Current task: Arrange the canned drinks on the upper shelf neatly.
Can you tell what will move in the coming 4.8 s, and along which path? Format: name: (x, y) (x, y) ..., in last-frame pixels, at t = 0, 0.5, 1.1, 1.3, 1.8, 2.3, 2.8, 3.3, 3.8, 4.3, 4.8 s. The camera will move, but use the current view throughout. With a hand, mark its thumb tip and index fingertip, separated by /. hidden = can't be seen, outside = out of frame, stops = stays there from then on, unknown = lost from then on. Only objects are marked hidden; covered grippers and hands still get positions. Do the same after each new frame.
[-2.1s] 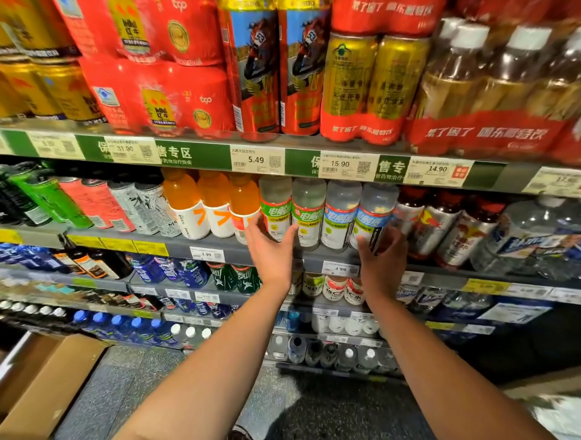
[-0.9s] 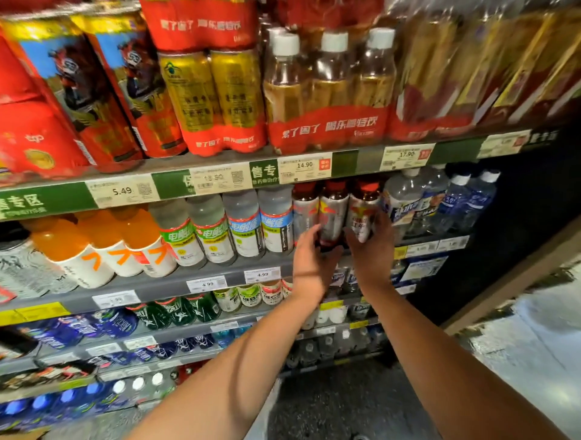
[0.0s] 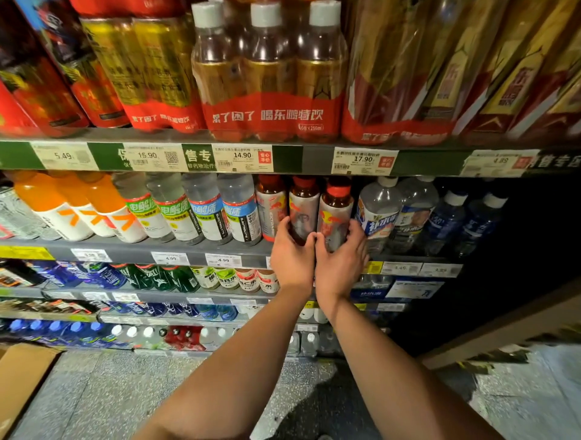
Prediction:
silver Red Bull bottle with red cap: (271, 206) (271, 206) (271, 206) (271, 206) (274, 205) (279, 206) (279, 212) stops
left hand: (313, 231)/(288, 217) (318, 232)/(291, 213) (323, 233)/(299, 209) (323, 239)/(299, 220) (290, 224)/(261, 210) (293, 221)/(269, 203) (296, 232)/(269, 210) (309, 243)/(289, 231) (378, 246)/(357, 228) (394, 245)/(385, 241) (445, 250)/(427, 230)
right hand: (320, 233)/(352, 222) (324, 234)/(355, 223) (338, 235)/(356, 226) (337, 236)/(355, 227) (337, 242)/(355, 227) (341, 245)/(352, 233) (341, 244)/(354, 231) (374, 251)/(377, 252) (411, 244)/(426, 238) (448, 251)/(478, 239) (455, 244)/(490, 230)

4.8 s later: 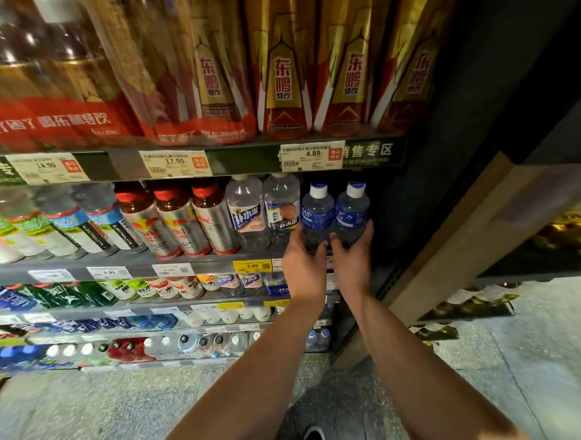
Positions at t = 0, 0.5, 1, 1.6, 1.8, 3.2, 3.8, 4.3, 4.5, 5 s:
yellow-green vitamin water bottle: (121, 289) (121, 289) (121, 289) (121, 289) (121, 289) (121, 289) (113, 280) stops
peach vitamin water bottle: (165, 288) (165, 288) (165, 288) (165, 288) (165, 288) (165, 288) (165, 288) (160, 277) stops
left hand: (322, 242)/(306, 224) (318, 236)/(306, 229) (255, 290)/(251, 290) (218, 302)/(209, 291) (230, 291)/(216, 280) (192, 288)/(175, 282) (121, 288)/(99, 283) (120, 285)/(100, 279) (123, 287)/(105, 287) (154, 286)/(145, 287)
right hand: (333, 236)/(368, 219) (332, 234)/(362, 217) (312, 287)/(326, 271) (248, 307)/(259, 302) (248, 297)/(260, 289) (194, 302)/(197, 289) (151, 294)/(169, 286) (146, 293)/(167, 281) (147, 293)/(167, 279) (172, 290)/(187, 283)

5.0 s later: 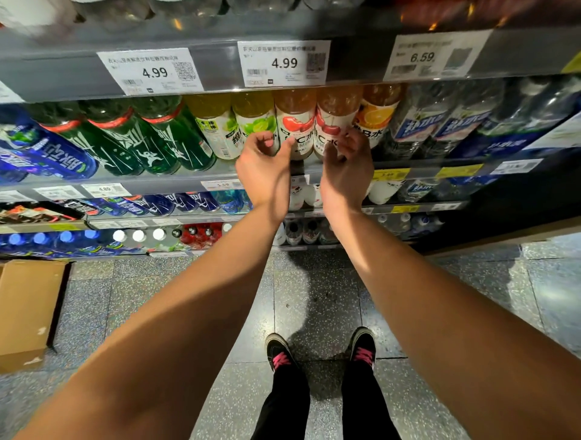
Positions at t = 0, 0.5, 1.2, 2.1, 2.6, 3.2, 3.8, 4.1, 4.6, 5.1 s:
blue Mizone bottle with pink graphic: (9, 146) (9, 146) (9, 146) (9, 146) (9, 146) (9, 146) (9, 146) (9, 146) (7, 144) (29, 141)
left hand: (292, 135)/(275, 138) (267, 154)/(252, 151) (144, 165)/(119, 161) (150, 150)/(121, 147) (144, 156)/(127, 140) (121, 150)/(97, 140) (81, 181)/(64, 170) (13, 201)/outside outside outside
right hand: (327, 141)/(342, 133) (327, 152)/(337, 141) (195, 168)/(212, 152) (152, 138)/(196, 126) (156, 142)/(197, 130) (164, 150)/(206, 130) (124, 165)/(156, 154) (38, 190)/(65, 179) outside/(10, 153) outside/(37, 145)

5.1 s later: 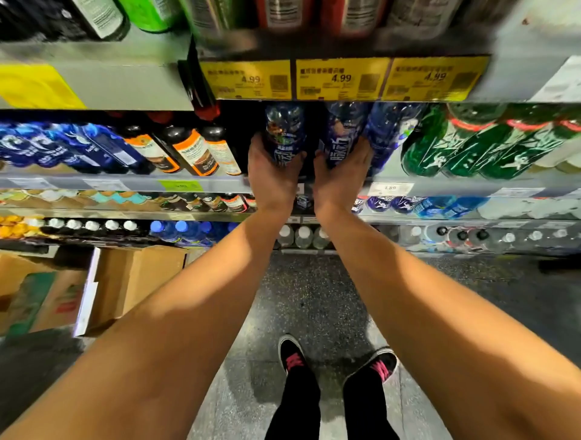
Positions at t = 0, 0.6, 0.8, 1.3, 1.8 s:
blue Mizone bottle with pink graphic: (342, 134) (330, 134) stops
right hand: (321, 152)/(362, 140) (311, 152)/(347, 139) (310, 154)/(348, 140) (355, 158)/(407, 145) (350, 162)/(381, 148)

